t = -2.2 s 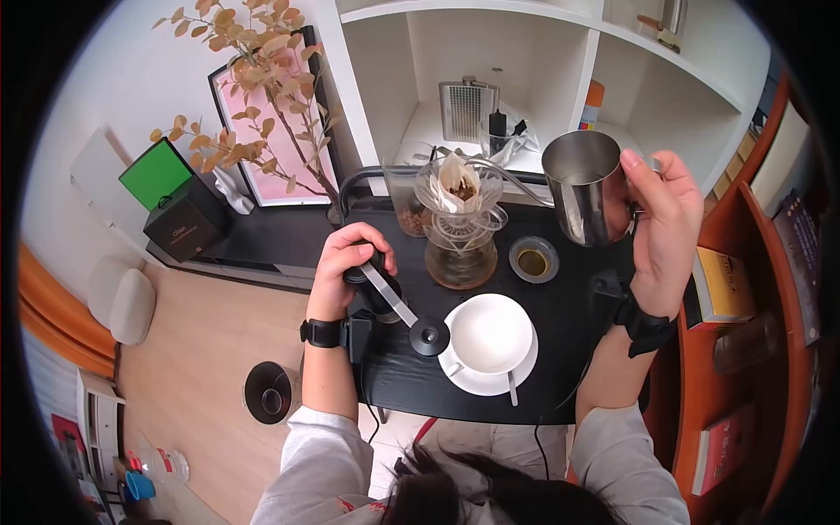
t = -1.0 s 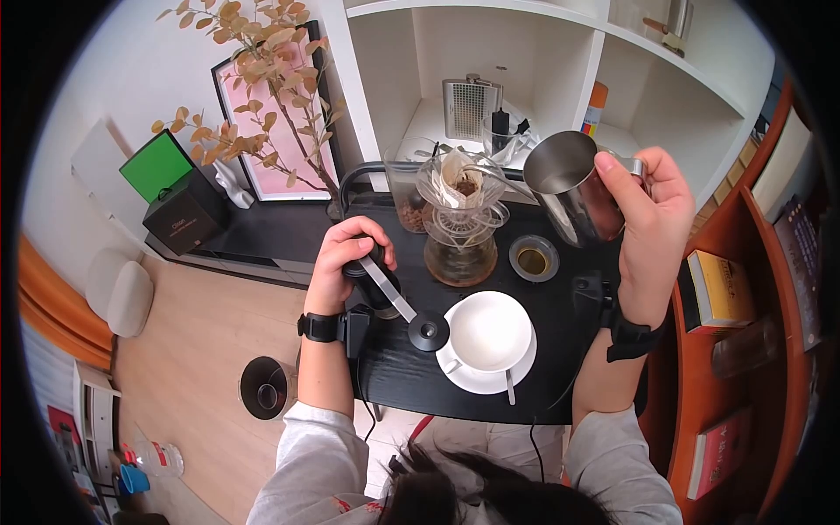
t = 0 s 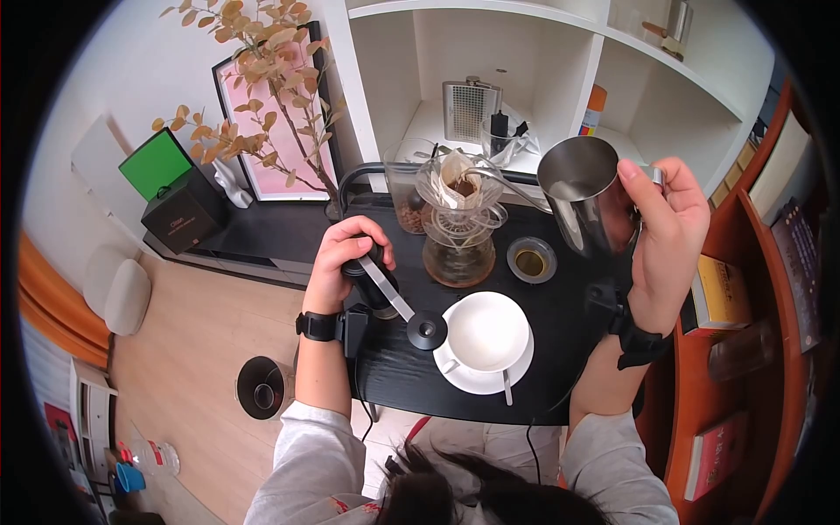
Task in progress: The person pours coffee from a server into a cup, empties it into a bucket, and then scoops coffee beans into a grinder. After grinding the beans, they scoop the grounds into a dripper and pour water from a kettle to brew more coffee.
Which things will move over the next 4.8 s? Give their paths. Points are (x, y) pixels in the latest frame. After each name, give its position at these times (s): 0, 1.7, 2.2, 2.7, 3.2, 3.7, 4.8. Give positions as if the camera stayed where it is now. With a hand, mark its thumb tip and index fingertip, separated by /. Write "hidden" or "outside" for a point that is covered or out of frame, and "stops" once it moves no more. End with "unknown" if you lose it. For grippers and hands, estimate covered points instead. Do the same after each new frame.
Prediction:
steel gooseneck kettle: (589, 194) (621, 255) (616, 258) (620, 267) stops
right hand: (629, 158)/(650, 188) (644, 229)/(650, 237) (637, 234)/(641, 240) (704, 215)/(699, 230) (747, 232)/(761, 241) (662, 172)/(669, 163) (490, 206)/(496, 219)

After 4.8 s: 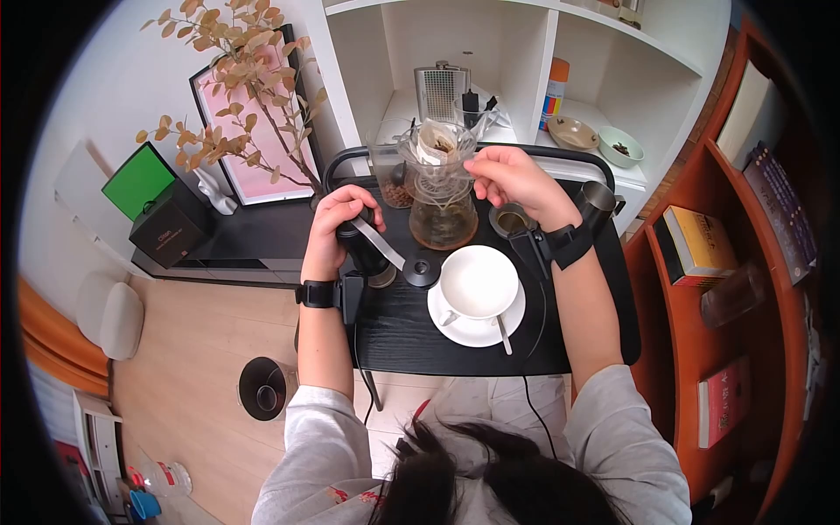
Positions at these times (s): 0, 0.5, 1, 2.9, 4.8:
clear dripper with paper filter: (440, 152) (440, 147) (484, 140) (519, 186) (519, 197)
right hand: (467, 164)/(474, 175) (482, 147)/(483, 165) (531, 133)/(538, 153) (557, 166)/(564, 184) (552, 188)/(548, 194)

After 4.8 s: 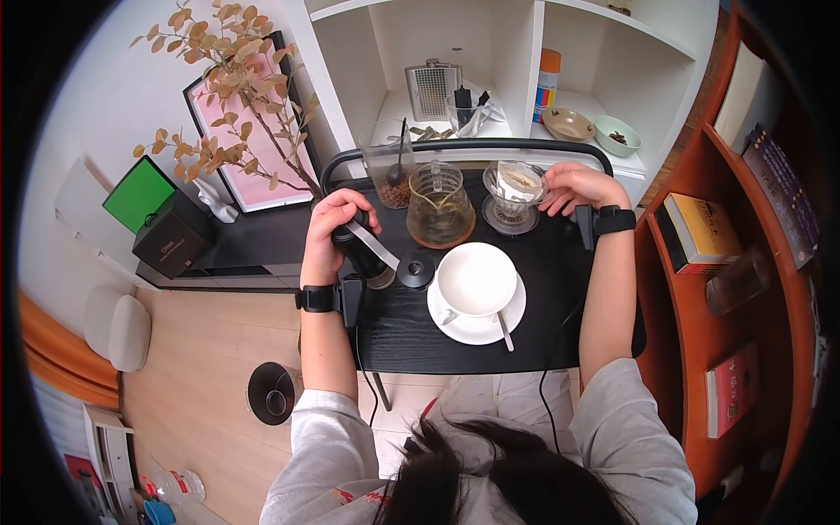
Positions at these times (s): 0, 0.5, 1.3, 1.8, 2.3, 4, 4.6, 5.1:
clear dripper with paper filter: (514, 192) (496, 216) stops
glass coffee server: (440, 207) (440, 207) (433, 209) (430, 212) (426, 208) (419, 190) stops
right hand: (548, 181)/(545, 187) (559, 162)/(558, 165) (401, 169)/(431, 170) (395, 187)/(436, 176) (407, 197)/(444, 168) (419, 212)/(454, 179) stops

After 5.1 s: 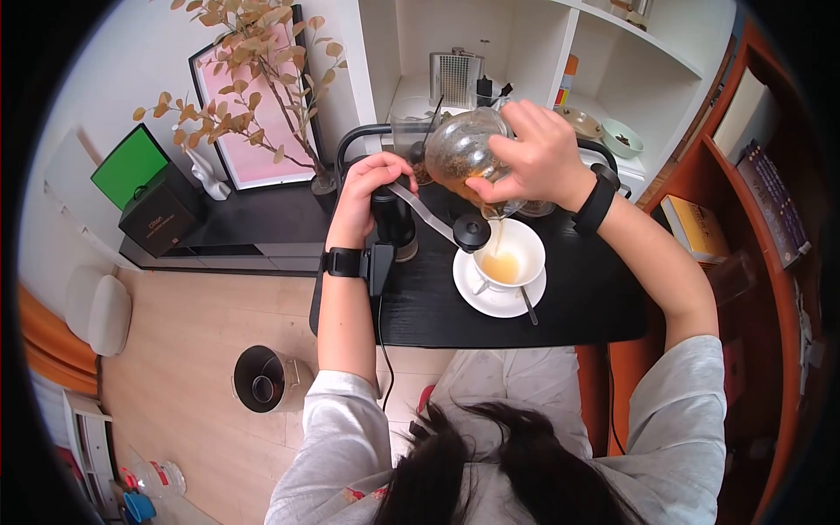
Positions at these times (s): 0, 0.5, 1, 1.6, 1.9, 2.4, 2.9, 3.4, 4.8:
clear dripper with paper filter: (535, 207) (535, 207) (535, 207) (535, 207) (535, 207) (535, 207) (535, 207) (563, 169) (546, 169)
glass coffee server: (474, 157) (477, 164) (470, 183) (457, 189) stops
right hand: (475, 178)/(514, 151) (473, 179)/(509, 154) (443, 165)/(481, 142) (418, 154)/(459, 155) (417, 150)/(441, 151) (505, 127)/(508, 113) (554, 154)/(559, 124) (537, 190)/(536, 142) (515, 190)/(522, 145)

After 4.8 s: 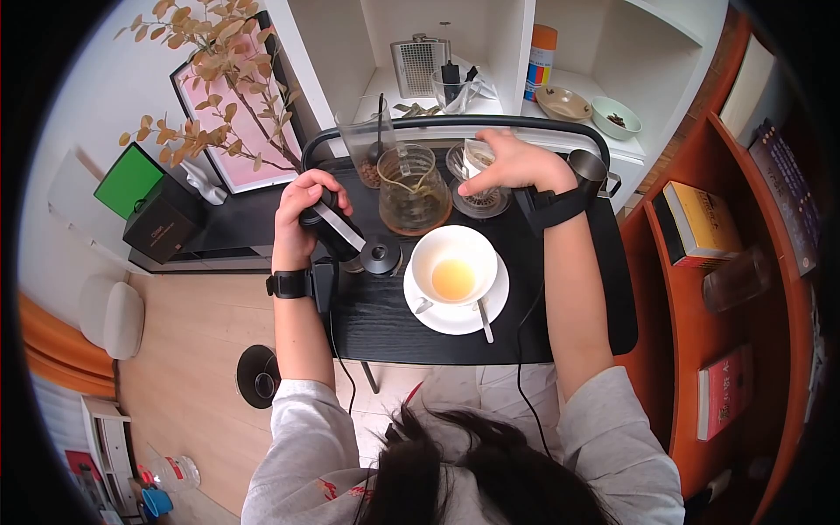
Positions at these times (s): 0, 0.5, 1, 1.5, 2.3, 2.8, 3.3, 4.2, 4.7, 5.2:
clear dripper with paper filter: (480, 171) (481, 168) (481, 166) (481, 163) (479, 125) (404, 137) stops
right hand: (467, 191)/(483, 136) (470, 184)/(483, 136) (473, 180)/(484, 138) (477, 174)/(484, 132) (470, 145)/(485, 89) (387, 164)/(411, 86) (380, 164)/(410, 78) (537, 119)/(547, 96) (620, 118)/(623, 143) (612, 101)/(638, 80)

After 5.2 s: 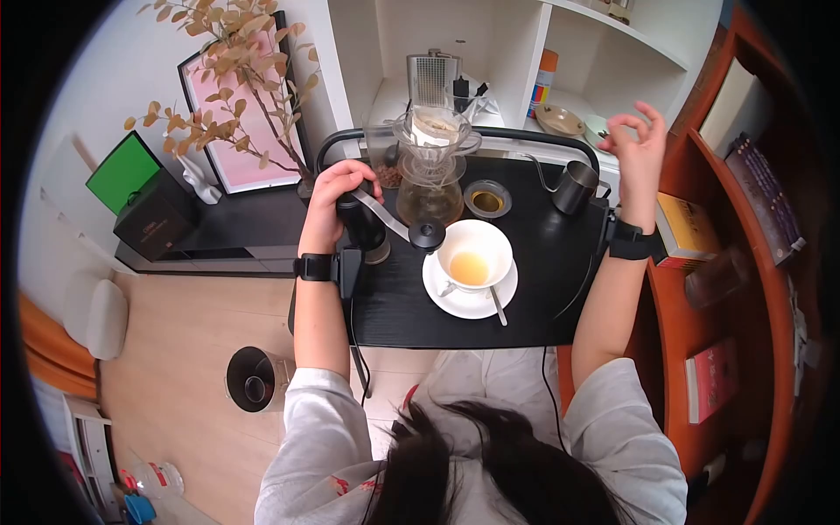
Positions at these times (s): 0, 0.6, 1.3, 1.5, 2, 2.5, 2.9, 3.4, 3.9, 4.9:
white cup: (475, 255) (475, 255) (475, 255) (475, 255) (475, 255) (475, 255) (473, 256) (476, 256) (475, 255) (382, 295)
left hand: (357, 173)/(371, 177) (357, 174)/(371, 179) (357, 174)/(372, 176) (356, 172)/(372, 174) (347, 173)/(357, 164) (306, 235)/(299, 223) (457, 290)/(444, 294) (460, 286)/(454, 299) (459, 285)/(466, 301) (359, 339)/(367, 350)
right hand: (611, 120)/(631, 103) (479, 136)/(481, 138) (514, 138)/(518, 146) (549, 126)/(548, 134) (586, 119)/(582, 127) (596, 120)/(593, 128) (599, 122)/(595, 129) (604, 123)/(599, 129) (607, 126)/(602, 131) (599, 123)/(594, 121)

